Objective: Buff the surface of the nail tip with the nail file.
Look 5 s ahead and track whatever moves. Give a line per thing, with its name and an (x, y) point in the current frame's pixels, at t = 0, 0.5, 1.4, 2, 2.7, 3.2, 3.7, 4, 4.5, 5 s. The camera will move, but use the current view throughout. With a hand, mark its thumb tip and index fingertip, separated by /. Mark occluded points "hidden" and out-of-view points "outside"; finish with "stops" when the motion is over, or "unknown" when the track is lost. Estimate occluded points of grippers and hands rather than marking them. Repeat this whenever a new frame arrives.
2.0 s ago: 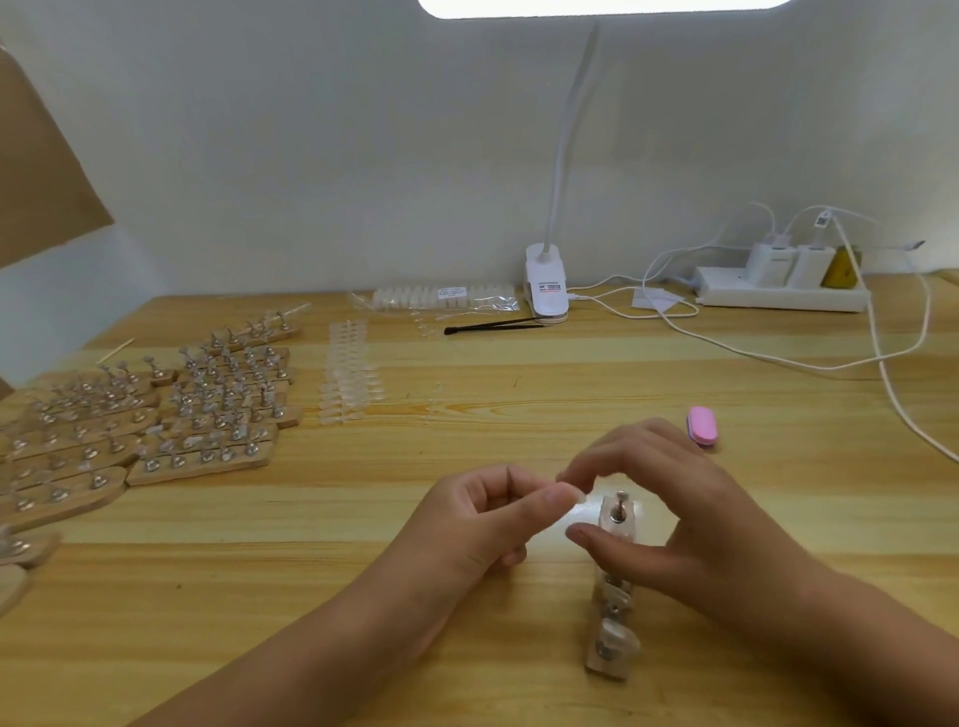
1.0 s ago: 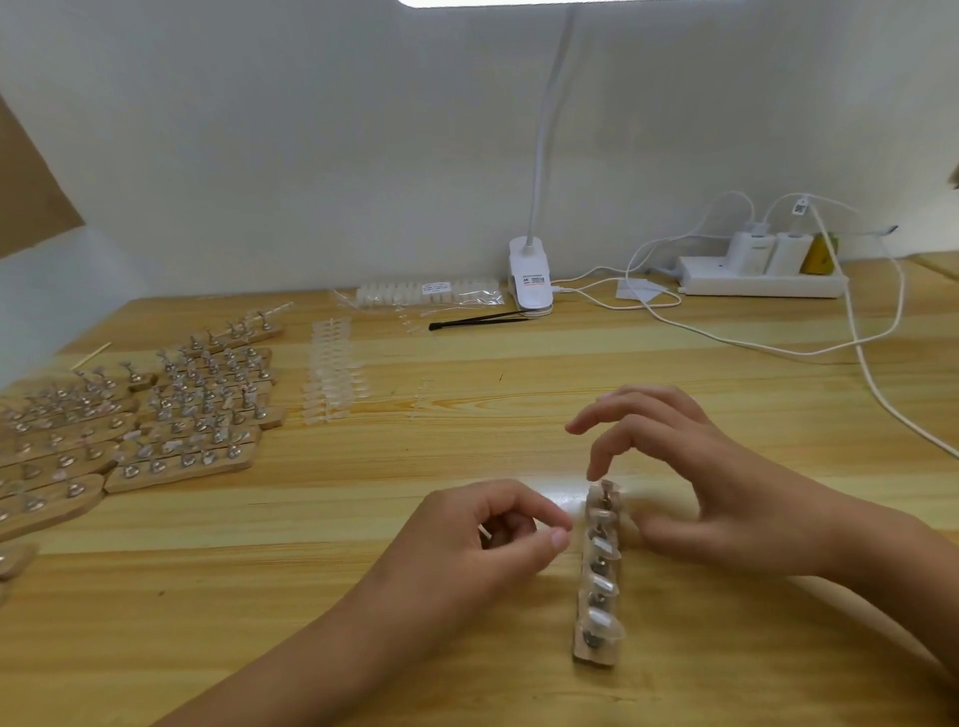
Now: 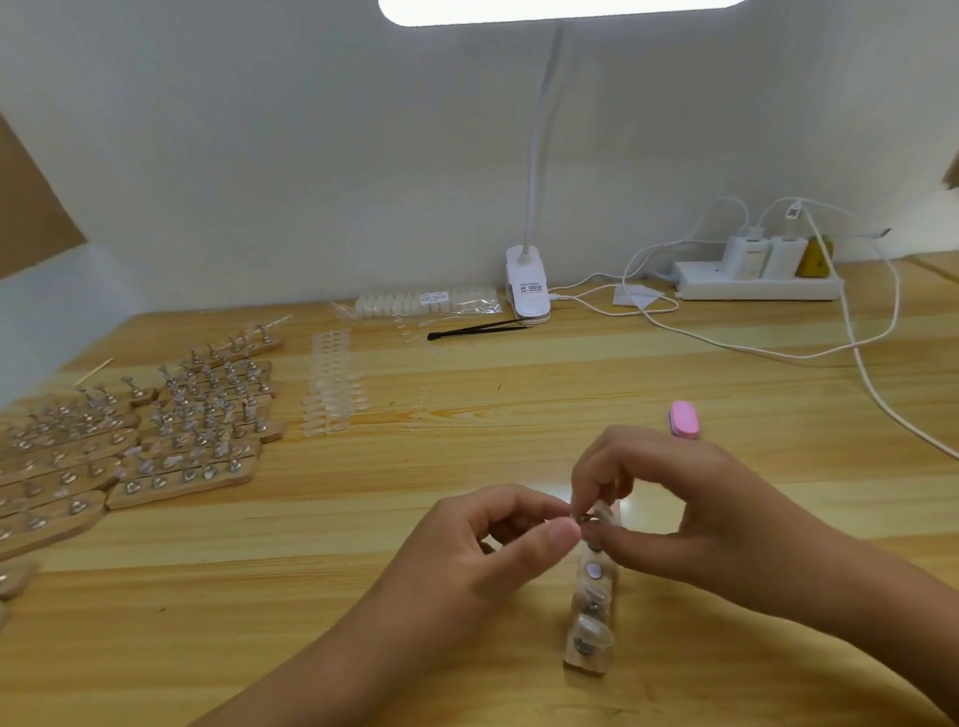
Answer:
pink and purple nail buffer block: (683, 418) (683, 418) (620, 405) (567, 510) (550, 494) (564, 486) (558, 500) (573, 474) (563, 500) (562, 518)
clear nail tip on a metal stand: (589, 519) (574, 514) (542, 496) (583, 547) (579, 534) (568, 517) (550, 513) (541, 512) hidden hidden
left hand: (573, 531)/(586, 516) (578, 516)/(589, 514) (540, 500)/(533, 513) (582, 536)/(601, 537) (584, 521)/(597, 532) (566, 498)/(574, 523) (555, 498)/(547, 512) (546, 499)/(527, 513) (556, 498)/(556, 521) (554, 497)/(552, 522)
right hand: (582, 532)/(578, 518) (574, 517)/(569, 508) (634, 436)/(603, 368) (596, 509)/(524, 469) (577, 486)/(514, 461) (584, 512)/(542, 457) (545, 550)/(554, 457) (548, 534)/(564, 449) (544, 555)/(552, 453) (550, 553)/(550, 467)

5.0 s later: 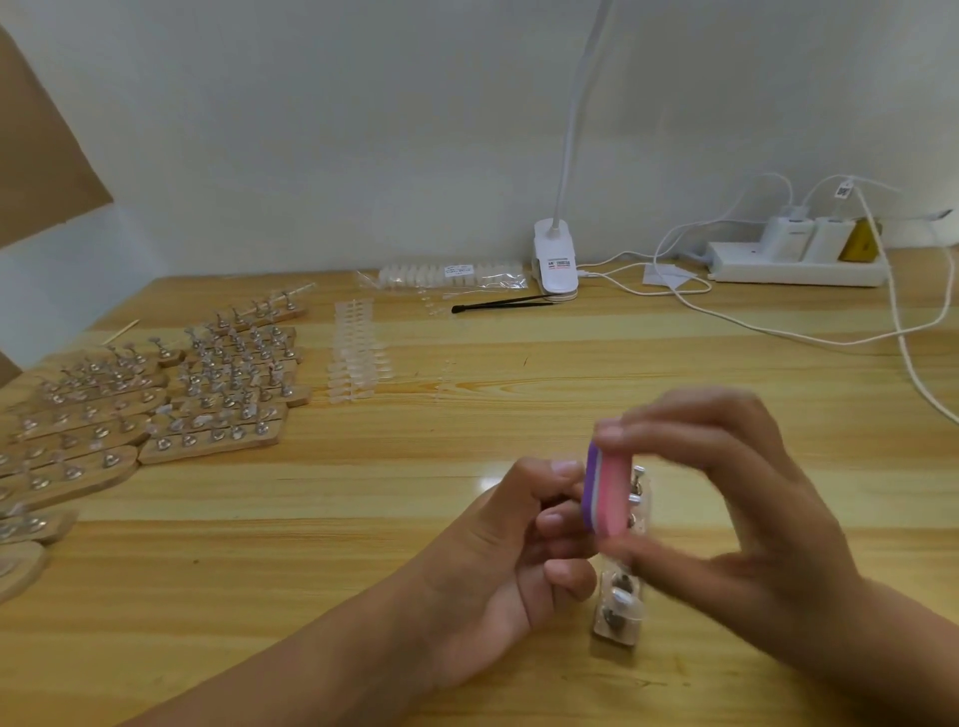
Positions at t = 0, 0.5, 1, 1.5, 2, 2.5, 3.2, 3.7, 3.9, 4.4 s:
pink and purple nail buffer block: (607, 489) (597, 525) (613, 481) (613, 476) (657, 391) (650, 405) (640, 428) (604, 435) (615, 453) (600, 466)
clear nail tip on a metal stand: hidden hidden hidden hidden (588, 438) (605, 447) (601, 466) hidden hidden hidden
left hand: (599, 468)/(592, 494) (596, 472)/(591, 497) (598, 474)/(588, 509) (599, 478)/(590, 515) (581, 426)/(624, 456) (597, 448)/(627, 476) (600, 455)/(602, 495) (603, 462)/(612, 487) (613, 471)/(611, 501) (594, 455)/(589, 484)
right hand: (596, 522)/(599, 437) (583, 543)/(591, 448) (601, 523)/(603, 440) (605, 526)/(605, 442) (653, 438)/(630, 414) (619, 465)/(613, 440) (618, 476)/(609, 459) (611, 478)/(600, 370) (603, 495)/(589, 396) (593, 507)/(605, 434)

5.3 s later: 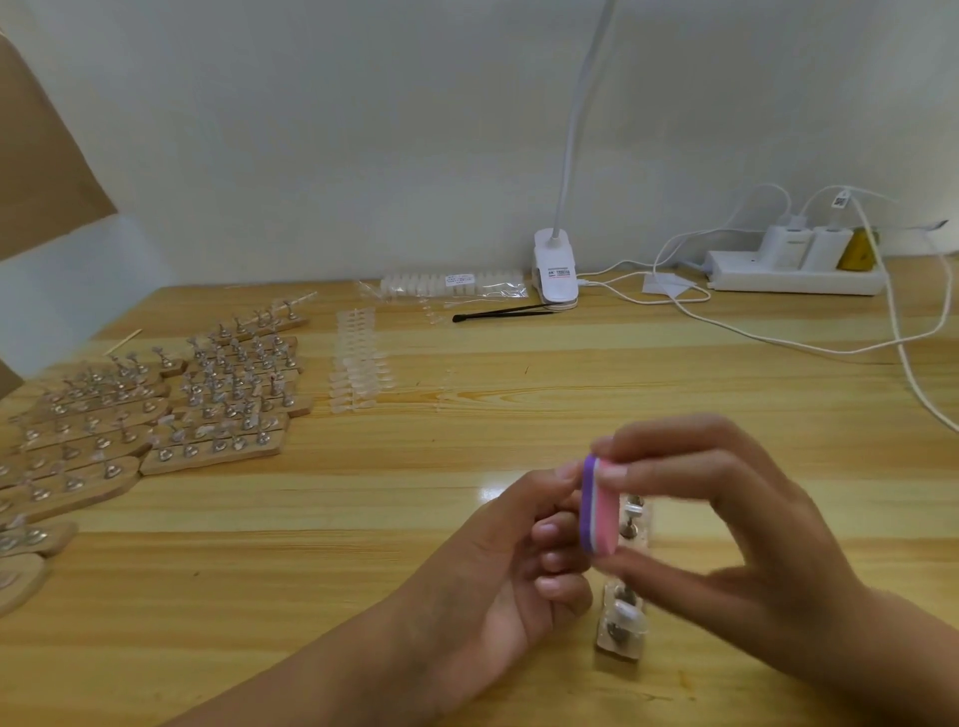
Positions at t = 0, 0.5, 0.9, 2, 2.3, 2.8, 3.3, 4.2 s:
pink and purple nail buffer block: (599, 505) (582, 492) (574, 520) (618, 475) (616, 476) (624, 479) (618, 475) (636, 447)
clear nail tip on a metal stand: hidden (559, 444) (569, 449) (620, 523) (617, 523) (610, 515) (619, 519) (616, 509)
left hand: (597, 473)/(587, 493) (576, 447)/(561, 470) (582, 452)/(602, 484) (624, 507)/(627, 525) (623, 507)/(613, 529) (612, 484)/(619, 520) (625, 495)/(618, 525) (621, 509)/(603, 520)
right hand: (601, 527)/(610, 446) (595, 524)/(597, 476) (574, 548)/(582, 491) (640, 490)/(593, 443) (636, 491)/(595, 444) (638, 498)/(605, 450) (643, 492)/(603, 444) (673, 439)/(600, 412)

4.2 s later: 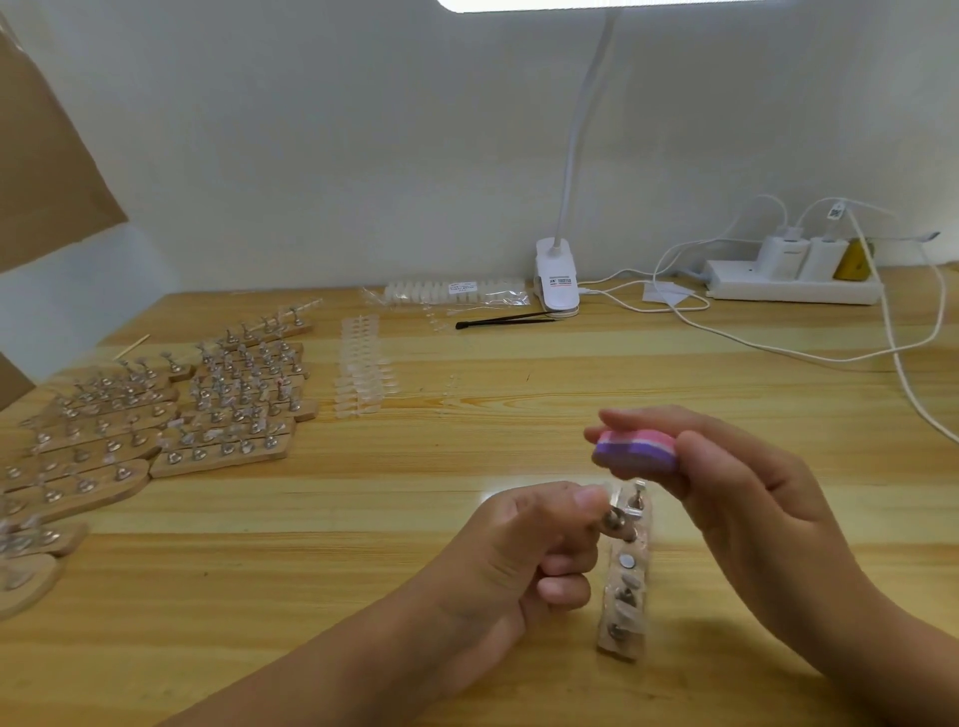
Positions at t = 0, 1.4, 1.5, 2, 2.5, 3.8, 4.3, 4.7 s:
pink and purple nail buffer block: (635, 451) (703, 417) (707, 420) (724, 414) stops
clear nail tip on a metal stand: (616, 511) (612, 522) (610, 522) (601, 523) (632, 543) (630, 551) stops
clear nail tip on a metal stand: (628, 589) (628, 589) (628, 589) (628, 589) (628, 589) (631, 585) (625, 569) (580, 475)
left hand: (621, 510)/(604, 522) (630, 530)/(618, 525) (634, 528)/(618, 538) (614, 491)/(609, 538) (599, 485)/(596, 515) (616, 582)/(639, 581) (637, 587)/(627, 570) (592, 487)/(589, 472)
right hand: (671, 444)/(601, 418) (688, 427)/(683, 401) (691, 433)/(677, 406) (615, 509)/(602, 497) (629, 526)/(632, 518) (640, 546)/(592, 508) (633, 564)/(579, 474) (616, 507)/(608, 466)

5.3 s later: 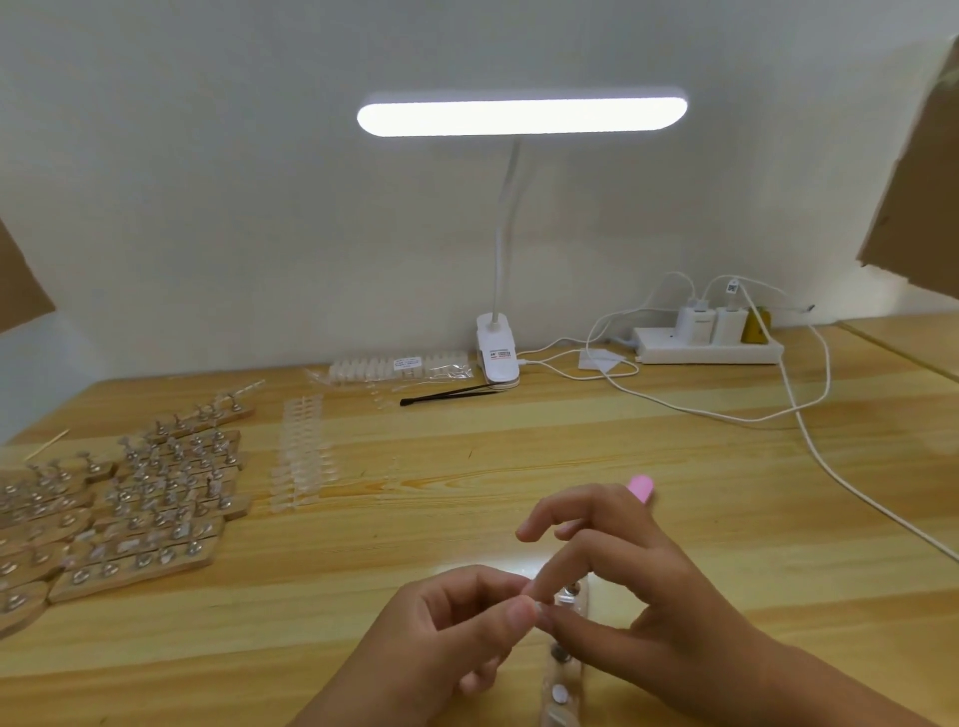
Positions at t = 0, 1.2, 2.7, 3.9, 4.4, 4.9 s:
pink and purple nail buffer block: (640, 489) (572, 521) (546, 576) (543, 596) (548, 522) (551, 621)
clear nail tip on a metal stand: (535, 601) (506, 587) (519, 591) (522, 601) (549, 631) (538, 617)
left hand: (551, 639)/(555, 603) (503, 596)/(534, 611) (531, 604)/(547, 605) (528, 614)/(553, 602) (555, 647)/(579, 631) (541, 620)/(557, 613)
right hand: (527, 598)/(526, 590) (578, 534)/(548, 480) (554, 618)/(536, 495) (549, 623)/(529, 527) (554, 550)/(526, 484) (543, 603)/(494, 533)

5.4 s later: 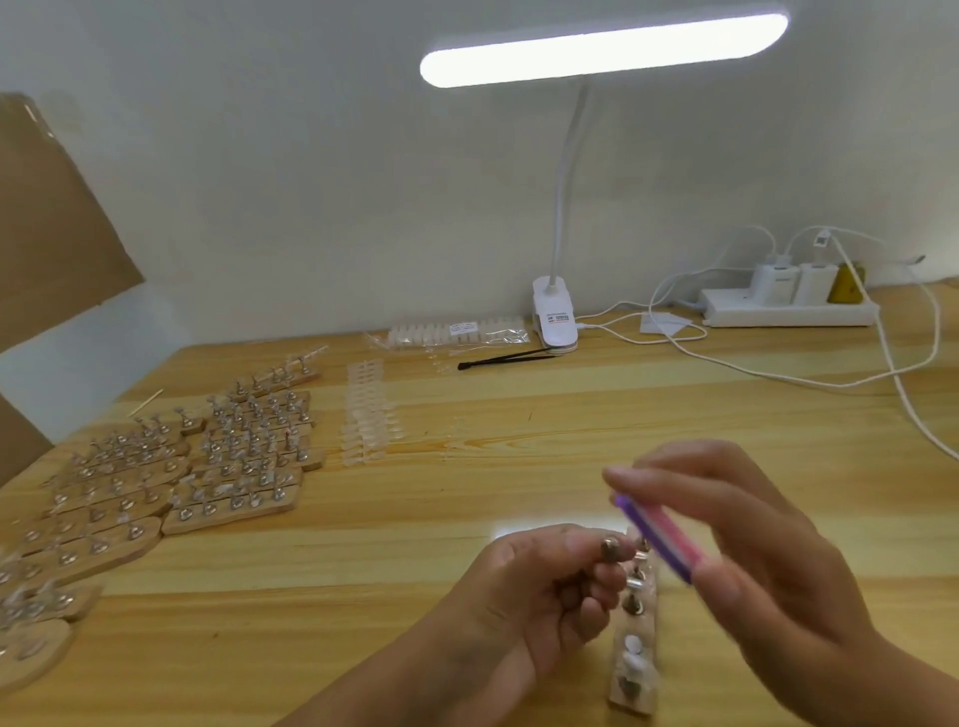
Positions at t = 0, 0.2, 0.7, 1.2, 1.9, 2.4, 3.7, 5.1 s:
pink and purple nail buffer block: (658, 537) (640, 485) (609, 561) (609, 561) (607, 423) (600, 492) (576, 569) (613, 494)
clear nail tip on a metal stand: (608, 549) (614, 550) (586, 510) (488, 451) (554, 492) (587, 522) hidden (585, 569)
left hand: (636, 577)/(650, 582) (631, 570)/(651, 575) (595, 545)/(611, 529) (484, 444)/(507, 443) (556, 484)/(584, 505) (588, 530)/(613, 540) (592, 582)/(618, 564) (579, 558)/(606, 564)
right hand: (660, 514)/(593, 455) (653, 491)/(599, 428) (653, 485)/(597, 453) (594, 491)/(572, 466) (625, 450)/(586, 382) (604, 527)/(581, 457) (606, 572)/(567, 524) (610, 535)/(585, 469)

